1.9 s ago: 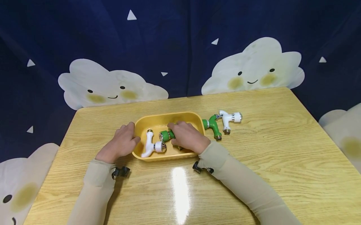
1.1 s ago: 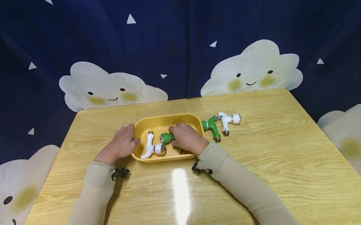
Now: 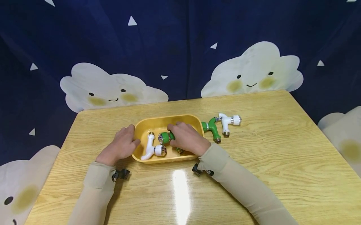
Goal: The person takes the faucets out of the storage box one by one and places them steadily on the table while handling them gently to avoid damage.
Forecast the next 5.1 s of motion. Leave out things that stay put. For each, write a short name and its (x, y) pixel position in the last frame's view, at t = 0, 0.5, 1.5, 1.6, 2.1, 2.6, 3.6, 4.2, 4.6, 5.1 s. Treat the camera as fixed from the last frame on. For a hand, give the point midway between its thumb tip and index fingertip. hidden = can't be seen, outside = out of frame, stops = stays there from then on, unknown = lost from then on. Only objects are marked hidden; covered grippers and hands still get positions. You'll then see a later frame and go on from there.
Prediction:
green faucet: (171, 136) (171, 137) (174, 136) (174, 137) (175, 138) (177, 139) (178, 140) (178, 138) stops

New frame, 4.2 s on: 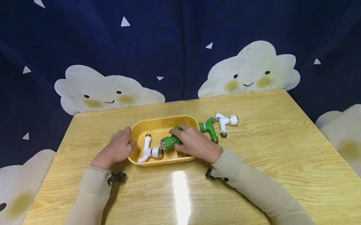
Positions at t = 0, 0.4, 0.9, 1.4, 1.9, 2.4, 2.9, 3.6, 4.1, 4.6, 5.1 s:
green faucet: (175, 139) (176, 139) (176, 138) (177, 137) (178, 136) (180, 135) (181, 134) (186, 132) stops
right hand: (174, 138) (174, 137) (175, 137) (175, 136) (175, 135) (178, 133) (179, 133) (183, 131) stops

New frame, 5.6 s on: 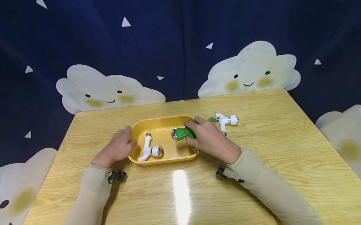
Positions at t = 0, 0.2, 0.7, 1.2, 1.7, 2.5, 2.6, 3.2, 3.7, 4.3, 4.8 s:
green faucet: (189, 132) (190, 132) (192, 133) (194, 134) (196, 134) (198, 134) (199, 134) (201, 132) (204, 131) (207, 131) (210, 131)
right hand: (187, 130) (189, 131) (191, 131) (193, 132) (194, 132) (196, 132) (196, 132) (199, 131) (202, 131) (205, 133) (209, 133)

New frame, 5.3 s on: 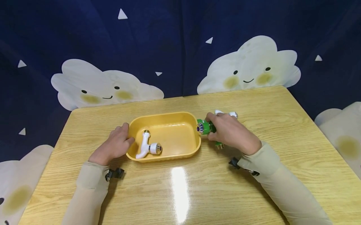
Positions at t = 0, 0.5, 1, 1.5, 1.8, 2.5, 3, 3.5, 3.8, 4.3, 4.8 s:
green faucet: (212, 128) (212, 128) (216, 133) (216, 140) (215, 143) (214, 147) (213, 151) stops
right hand: (210, 129) (212, 130) (216, 134) (215, 142) (214, 144) (214, 147) (213, 151) stops

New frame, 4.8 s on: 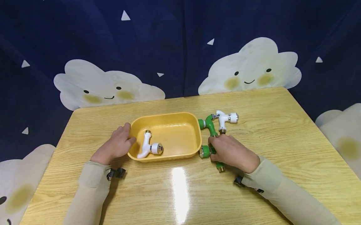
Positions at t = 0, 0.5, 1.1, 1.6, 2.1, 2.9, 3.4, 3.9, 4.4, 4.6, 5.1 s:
right hand: (213, 152) (213, 151) (212, 151) (212, 149) (211, 145) (195, 136) (184, 136) (175, 139) (167, 142) (165, 142) (161, 142)

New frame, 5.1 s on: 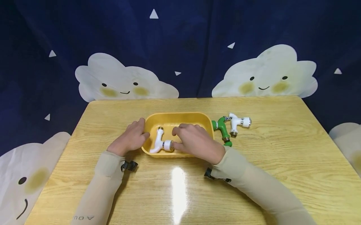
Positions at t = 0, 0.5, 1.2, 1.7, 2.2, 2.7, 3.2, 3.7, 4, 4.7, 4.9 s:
right hand: (175, 140) (170, 143) (169, 147) stops

